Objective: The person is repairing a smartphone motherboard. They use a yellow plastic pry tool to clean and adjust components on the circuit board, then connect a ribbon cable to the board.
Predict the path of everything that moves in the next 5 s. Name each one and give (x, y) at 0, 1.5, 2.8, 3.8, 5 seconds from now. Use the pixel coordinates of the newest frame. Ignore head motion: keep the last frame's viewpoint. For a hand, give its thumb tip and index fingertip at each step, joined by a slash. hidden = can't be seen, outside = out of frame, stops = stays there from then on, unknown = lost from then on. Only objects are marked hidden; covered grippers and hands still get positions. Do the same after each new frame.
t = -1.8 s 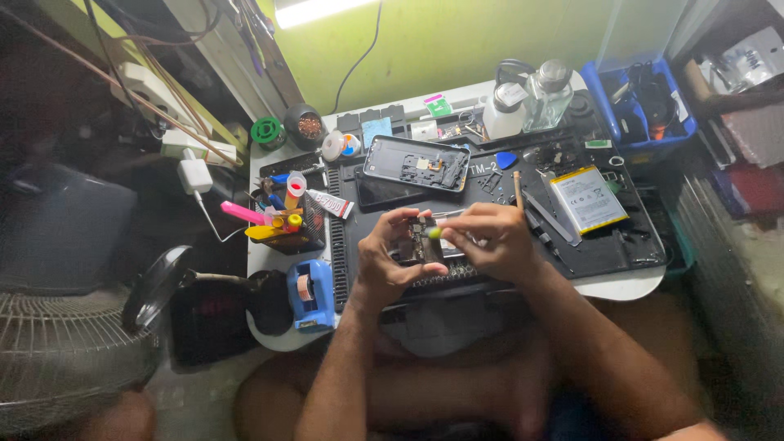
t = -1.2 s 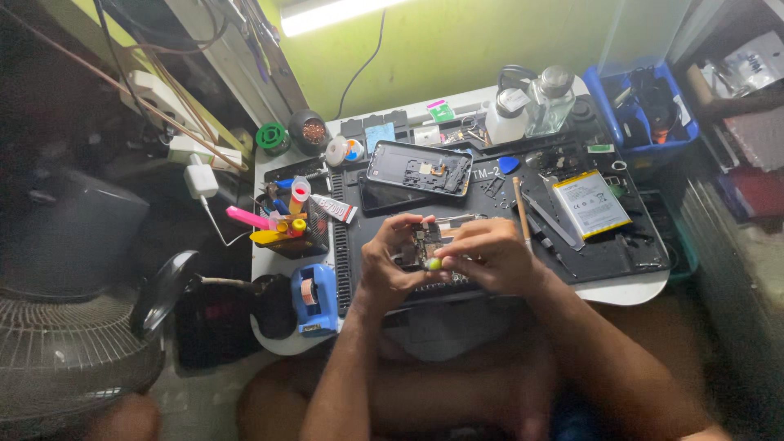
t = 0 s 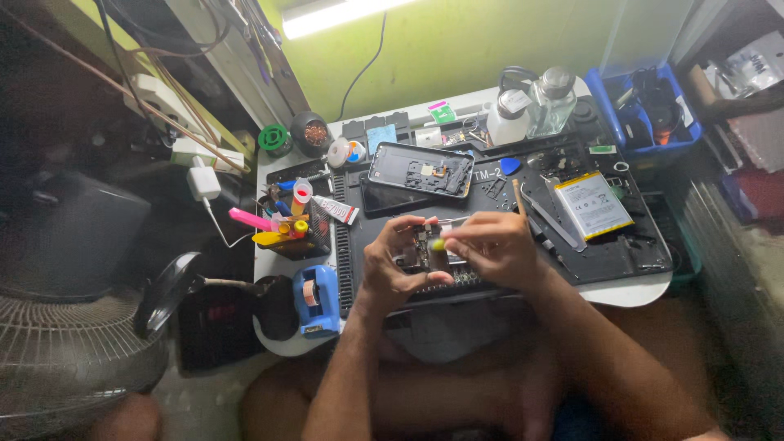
yellow plastic pry tool: (441, 245) (439, 243) (434, 260) (438, 248) (442, 231)
right hand: (445, 242)/(441, 238) (442, 243)/(440, 237) (436, 256)/(435, 253) (442, 246)/(436, 242) (451, 226)/(445, 225)

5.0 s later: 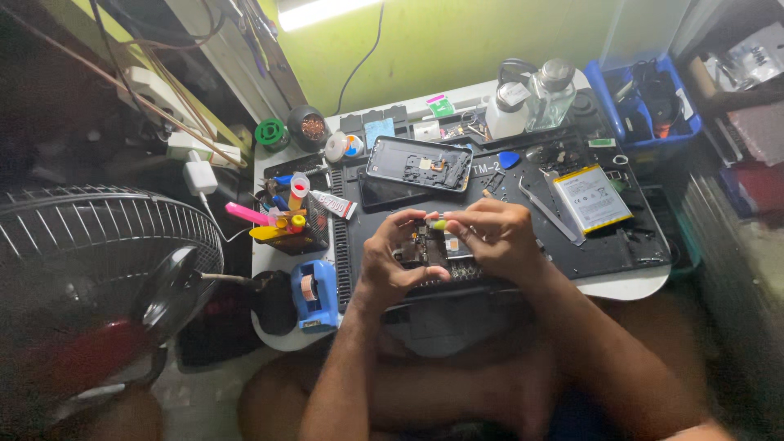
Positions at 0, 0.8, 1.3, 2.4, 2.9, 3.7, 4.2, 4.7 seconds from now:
yellow plastic pry tool: (441, 225) (440, 231) (440, 227) (434, 257) (436, 238) (438, 235) (438, 232) (436, 248)
right hand: (450, 221)/(444, 219) (446, 226)/(439, 225) (448, 224)/(441, 222) (437, 252)/(433, 248) (442, 235)/(437, 232) (443, 232)/(438, 228) (443, 229)/(436, 225) (442, 243)/(435, 240)

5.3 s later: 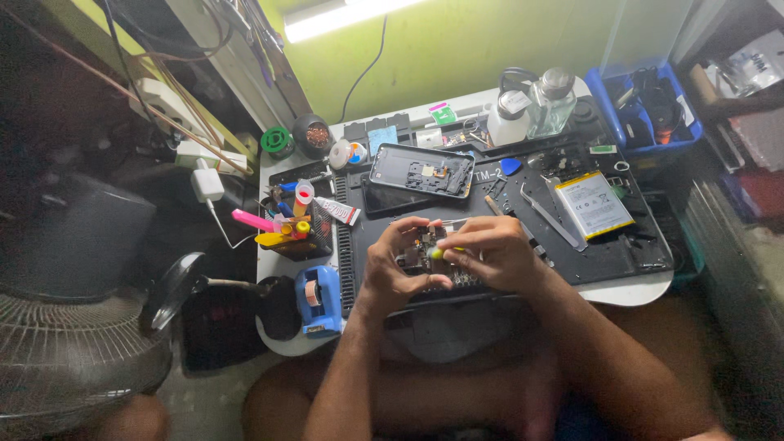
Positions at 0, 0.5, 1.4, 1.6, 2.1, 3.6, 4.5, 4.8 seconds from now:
yellow plastic pry tool: (440, 254) (437, 263) (440, 236) (438, 251) (440, 236) stops
right hand: (441, 252)/(437, 248) (440, 260)/(436, 256) (445, 233)/(439, 229) (441, 247)/(435, 243) (443, 235)/(439, 230) stops

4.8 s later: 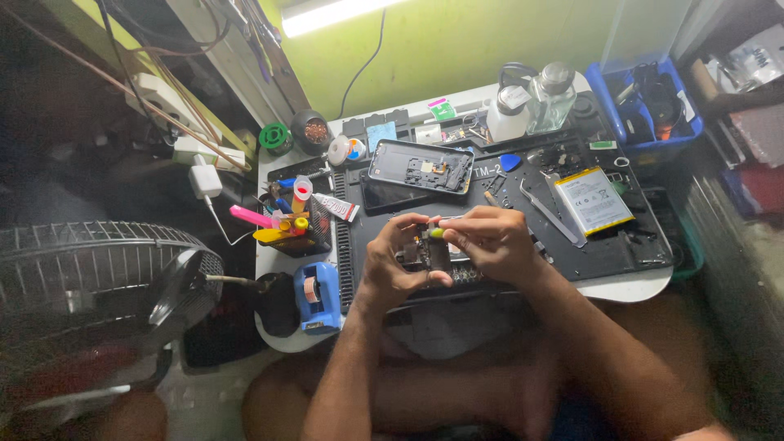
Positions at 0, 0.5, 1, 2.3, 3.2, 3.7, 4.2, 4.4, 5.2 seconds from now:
yellow plastic pry tool: (439, 233) (436, 247) (434, 258) (437, 253) (514, 187) (543, 226) stops
smartphone motherboard: (423, 249) (420, 246) (418, 244) (420, 245) (396, 223) (405, 230) (468, 232) stops
phone midframe with copper ribbon cables: (452, 247) (452, 247) (452, 247) (452, 247) (452, 247) (452, 247) (433, 241) stops
left hand: (455, 285)/(428, 222) (455, 285)/(428, 222) (455, 282)/(428, 221) (457, 286)/(432, 221) (422, 243)/(374, 202) (439, 256)/(394, 203) (391, 241)/(383, 207) (391, 240)/(384, 209) (402, 230)/(387, 211)
right hand: (443, 231)/(439, 227) (442, 246)/(435, 240) (439, 254)/(435, 251) (439, 250)/(435, 246) (518, 196)/(515, 190) (418, 247)/(406, 224) (470, 238)/(485, 235) (470, 237)/(483, 232) (468, 235)/(478, 230)

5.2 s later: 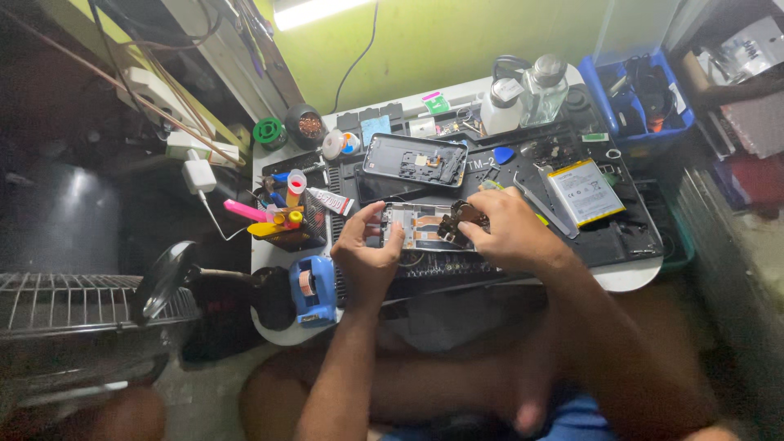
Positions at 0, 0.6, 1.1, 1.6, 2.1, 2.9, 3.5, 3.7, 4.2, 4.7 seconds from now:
smartphone motherboard: (459, 223) (443, 221) (435, 216) (429, 170) (416, 193) (416, 199) (416, 205) stops
phone midframe with copper ribbon cables: (425, 228) (421, 229) (412, 210) (422, 241) (422, 247) (425, 248) stops
left hand: (395, 224)/(380, 205) (385, 222)/(361, 198) (413, 221)/(365, 173) (409, 234)/(390, 181) (406, 237)/(398, 181) (407, 243)/(404, 185) (409, 241)/(401, 185) stops
right hand: (461, 228)/(470, 223) (461, 223)/(446, 217) (436, 215)/(434, 216) (433, 192)/(436, 159) (424, 194)/(413, 173) (424, 192)/(425, 174) (424, 196)/(425, 183) (426, 197)/(428, 185) (428, 195)/(427, 183) (434, 189)/(432, 181)

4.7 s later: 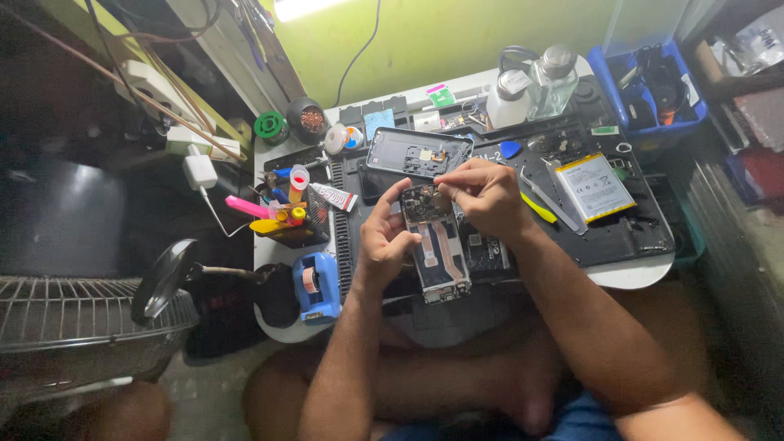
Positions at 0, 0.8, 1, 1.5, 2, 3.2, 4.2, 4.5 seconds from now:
left hand: (419, 237)/(408, 181) (418, 238)/(409, 184) (417, 240)/(408, 185) (405, 215)/(407, 185) (404, 214)/(405, 187) (423, 227)/(405, 182) stops
right hand: (440, 186)/(438, 177) (443, 183)/(439, 179) (441, 185)/(439, 181) (437, 189)/(437, 181) (434, 200)/(431, 185) (434, 218)/(423, 187) (433, 222)/(420, 191) (430, 227)/(417, 192)

